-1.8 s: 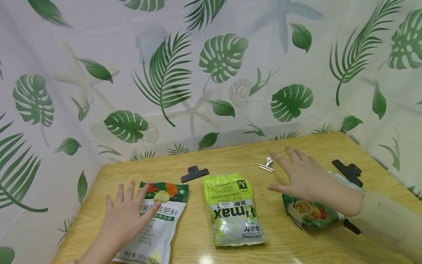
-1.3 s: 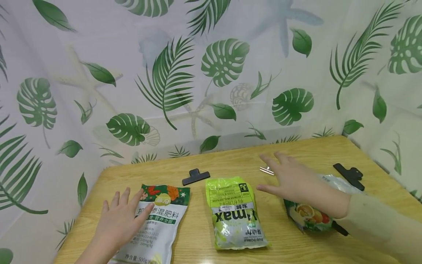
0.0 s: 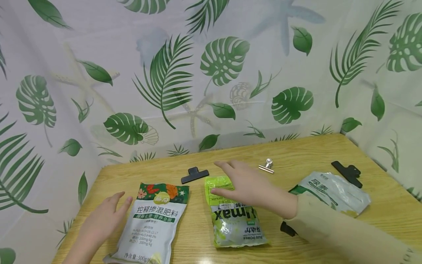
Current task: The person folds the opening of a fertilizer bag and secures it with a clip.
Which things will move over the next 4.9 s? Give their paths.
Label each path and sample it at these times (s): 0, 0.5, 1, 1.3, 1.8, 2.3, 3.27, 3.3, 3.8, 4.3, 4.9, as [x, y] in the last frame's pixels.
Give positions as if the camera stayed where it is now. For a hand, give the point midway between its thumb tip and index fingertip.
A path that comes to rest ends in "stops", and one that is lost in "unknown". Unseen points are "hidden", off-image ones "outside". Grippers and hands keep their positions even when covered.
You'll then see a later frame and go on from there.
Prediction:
left hand: [141, 188] [136, 192] [137, 196] [140, 197] [143, 199] [143, 200] [144, 201] [144, 202] [147, 207] [150, 212] [151, 212]
right hand: [219, 172] [205, 173] [197, 176] [193, 179] [191, 185] [190, 195] [193, 194] [193, 194] [194, 196] [194, 197] [193, 203]

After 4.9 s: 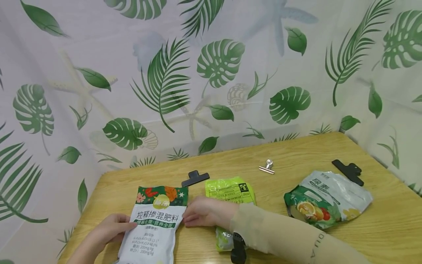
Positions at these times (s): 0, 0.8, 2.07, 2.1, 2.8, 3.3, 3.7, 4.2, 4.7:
white fertilizer bag with green floral top: [152, 228] [151, 229] [148, 218] [148, 218] [149, 213] [149, 209] [150, 207] [156, 208] [156, 207]
left hand: [151, 217] [150, 216] [144, 207] [144, 207] [142, 203] [143, 202] [144, 199] stops
right hand: [193, 206] [186, 206] [183, 190] [183, 189] [183, 184] stops

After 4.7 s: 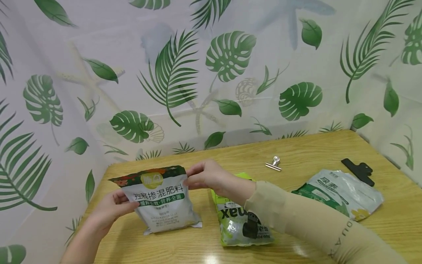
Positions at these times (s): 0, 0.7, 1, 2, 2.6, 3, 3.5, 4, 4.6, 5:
left hand: [153, 193] [152, 192] [151, 194] [152, 193] [150, 194] [146, 189] [145, 191] [143, 190] [133, 180] [129, 176]
right hand: [191, 177] [191, 178] [192, 181] [193, 180] [192, 182] [192, 182] [193, 178] [191, 173] [191, 170] [188, 168]

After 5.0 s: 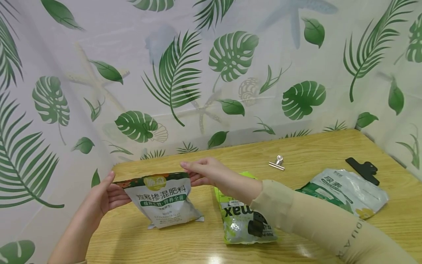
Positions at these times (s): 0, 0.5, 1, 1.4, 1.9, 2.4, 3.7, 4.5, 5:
left hand: [134, 175] [139, 179] [143, 184] [147, 186] [146, 187] [146, 190] [148, 187] stops
right hand: [192, 167] [191, 169] [190, 174] [190, 174] [190, 176] [190, 178] stops

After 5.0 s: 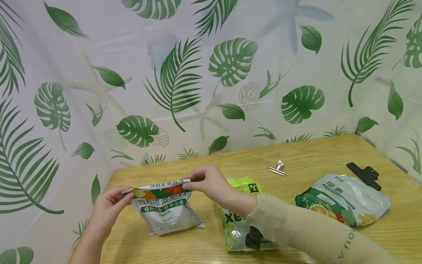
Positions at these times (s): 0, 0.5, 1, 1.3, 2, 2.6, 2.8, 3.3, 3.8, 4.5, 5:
right hand: [190, 180] [190, 180] [191, 181] [191, 181] [190, 182] [189, 179] [189, 175] [188, 168] [194, 161] [204, 155] [207, 155]

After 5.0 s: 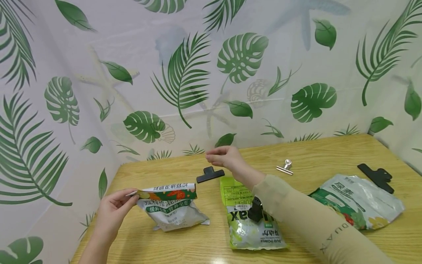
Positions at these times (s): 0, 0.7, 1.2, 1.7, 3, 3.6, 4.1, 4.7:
right hand: [214, 153] [214, 154] [216, 154] [219, 155] [220, 163] [220, 168] stops

